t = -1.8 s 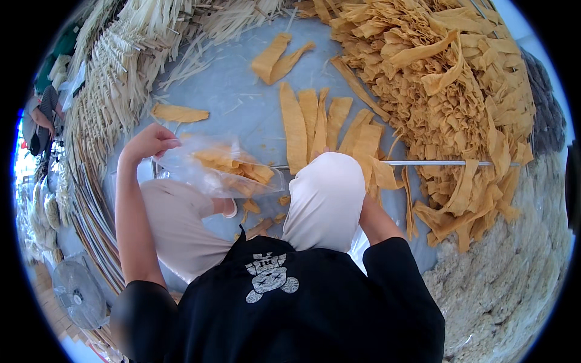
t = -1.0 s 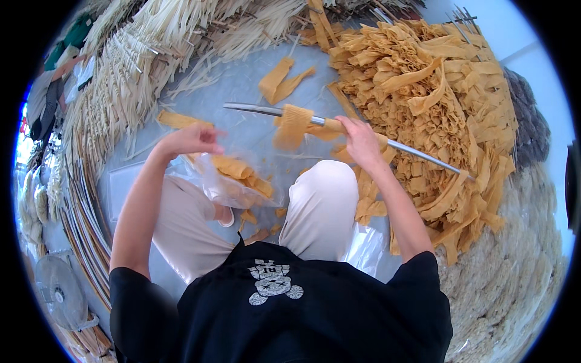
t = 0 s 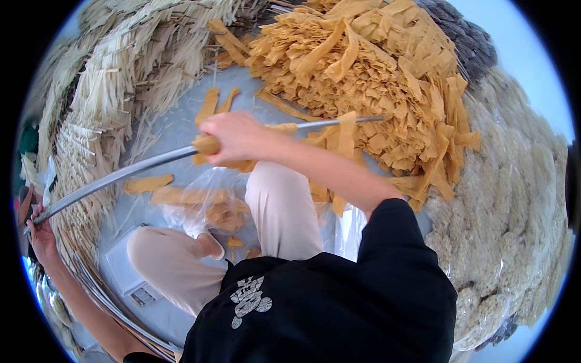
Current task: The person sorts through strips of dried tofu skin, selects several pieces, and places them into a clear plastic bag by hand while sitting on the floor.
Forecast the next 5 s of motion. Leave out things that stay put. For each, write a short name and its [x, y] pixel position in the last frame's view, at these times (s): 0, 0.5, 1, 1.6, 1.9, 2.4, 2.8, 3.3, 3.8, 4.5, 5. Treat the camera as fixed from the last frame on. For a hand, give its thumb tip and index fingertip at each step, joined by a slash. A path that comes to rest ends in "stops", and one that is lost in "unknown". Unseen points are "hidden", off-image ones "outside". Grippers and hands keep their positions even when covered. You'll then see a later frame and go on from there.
long metal rod: [186, 152] [125, 195] [131, 216] [101, 311] [111, 327] [108, 322] [97, 323] hidden hidden hidden hidden
bundle of wide tofu skin strips: [211, 148] [249, 156] [263, 145] [289, 129] [285, 133] [275, 148] [273, 150] [244, 129] [188, 150] [181, 161] [193, 159]
folded tofu skin strip: hidden hidden hidden hidden hidden hidden hidden hidden [278, 153] [296, 163] [277, 139]
right hand: [213, 157]/[214, 138] [252, 155]/[251, 144] [272, 140]/[271, 129] [311, 114]/[311, 106] [309, 117]/[312, 105] [308, 127]/[304, 123] [304, 129]/[301, 126] [258, 113]/[255, 100] [259, 106]/[258, 83] [316, 158]/[317, 164] [278, 141]/[279, 137]

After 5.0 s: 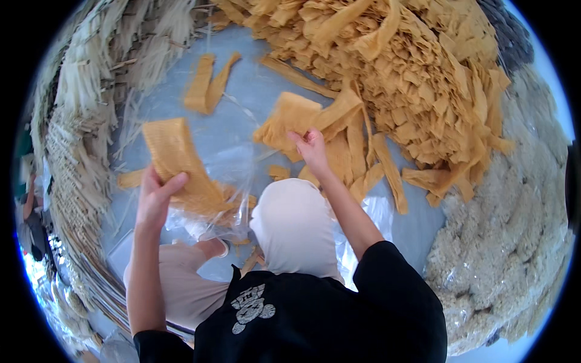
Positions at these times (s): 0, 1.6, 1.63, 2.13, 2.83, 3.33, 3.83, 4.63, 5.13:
clear plastic bag: [218, 195] [218, 195] [218, 195] [218, 195] [207, 196] [175, 188] [161, 188] [149, 183] [153, 168]
bundle of wide tofu skin strips: [182, 168] [124, 160] [121, 159] [134, 151] [288, 117] [261, 154] [238, 142] [205, 149] [194, 165]
left hand: [186, 176]/[183, 156] [113, 202]/[99, 175] [112, 202]/[98, 173] [83, 170]/[80, 149] [258, 202]/[251, 191] [166, 154]/[165, 141] [150, 178]/[151, 144] [123, 202]/[119, 134] [120, 173]/[119, 134]
right hand: [290, 133]/[291, 125] [110, 125]/[98, 110] [103, 136]/[89, 122] [148, 192]/[126, 130] [287, 134]/[276, 99] [265, 175]/[247, 153] [238, 160]/[213, 146] [166, 190]/[160, 180] [167, 179]/[161, 170]

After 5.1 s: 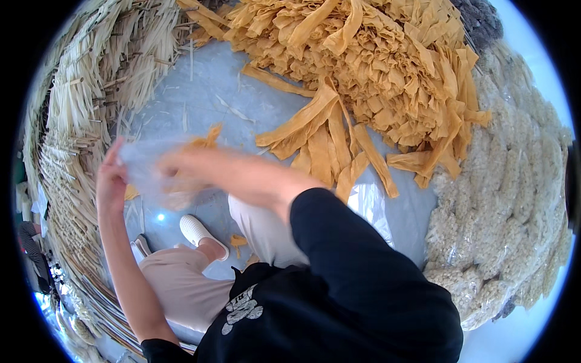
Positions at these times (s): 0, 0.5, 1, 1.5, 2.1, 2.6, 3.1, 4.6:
clear plastic bag: [154, 171] [207, 174] [211, 173] [206, 175] [204, 174] [204, 175] [199, 176] [184, 174]
bundle of wide tofu skin strips: [191, 172] [225, 173] [225, 173] [225, 173] [225, 173] [225, 173] [225, 173] hidden
bunch of long tofu skin strips: [304, 123] [307, 124] [316, 126] [332, 111] [325, 128] [321, 134] [309, 143] [236, 170]
left hand: [125, 172]/[123, 138] [189, 211]/[200, 200] [182, 201]/[190, 191] [185, 186]/[192, 179] [182, 189]/[187, 182] [180, 188]/[186, 180] [182, 188]/[189, 181] [191, 170]/[200, 149]
right hand: [167, 184]/[160, 178] [326, 118]/[341, 113] [324, 111]/[330, 104] [333, 98]/[336, 85] [322, 114]/[331, 97] [319, 125]/[329, 108] [308, 141]/[315, 125] [208, 168]/[202, 171]

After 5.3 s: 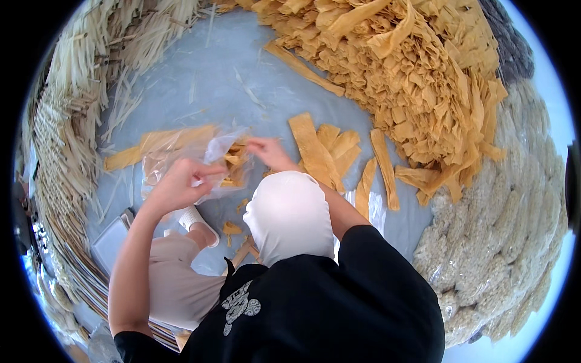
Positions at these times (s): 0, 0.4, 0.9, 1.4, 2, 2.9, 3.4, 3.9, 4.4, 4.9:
clear plastic bag: [202, 162] [206, 160] [204, 161] [204, 159] [208, 162] [219, 154] [206, 159] [206, 160] [200, 177] [200, 177]
flat tofu skin strip: [310, 145] [320, 145] [329, 158] [329, 158] [329, 158] [329, 158] [329, 158] [329, 158] [329, 158] hidden
folded tofu skin strip: [365, 186] [365, 186] [367, 169] [371, 175] [252, 156] [238, 163] [238, 163] [238, 163] hidden hidden
narrow tofu skin strip: hidden hidden hidden hidden [374, 182] [371, 170] [358, 196] [358, 196] hidden hidden
long tofu skin strip: [385, 168] [385, 168] [385, 168] [385, 168] [385, 168] [385, 168] [375, 163] [369, 166] [388, 168] [185, 115]
left hand: [207, 185]/[226, 168] [189, 179]/[200, 167] [173, 175]/[181, 165] [176, 166]/[176, 165] [194, 162]/[200, 156] [185, 161]/[188, 153] [178, 200]/[175, 191] [178, 202]/[175, 190] [193, 172]/[185, 122] [226, 134]/[223, 113]
right hand: [249, 152]/[246, 139] [315, 172]/[333, 155] [374, 164]/[364, 161] [381, 179]/[366, 172] [286, 170]/[276, 157] [357, 175]/[370, 166] [379, 199]/[395, 192] [363, 203]/[364, 206] [375, 182]/[372, 181] [229, 134]/[184, 148]

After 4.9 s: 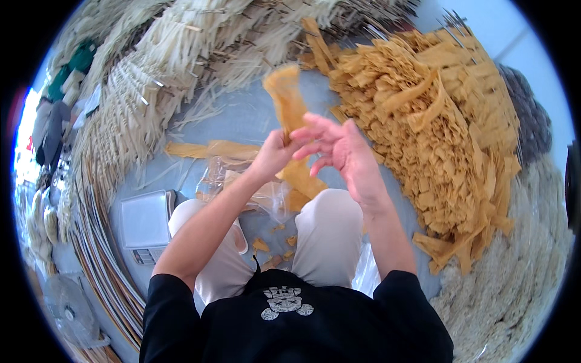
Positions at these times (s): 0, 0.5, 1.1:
long tofu skin strip: [292, 123] [260, 117] [315, 134]
left hand: [310, 147]/[309, 136] [273, 110]/[285, 106] [290, 123]/[299, 104]
right hand: [342, 124]/[306, 130] [309, 144]/[308, 123] [369, 108]/[358, 87]

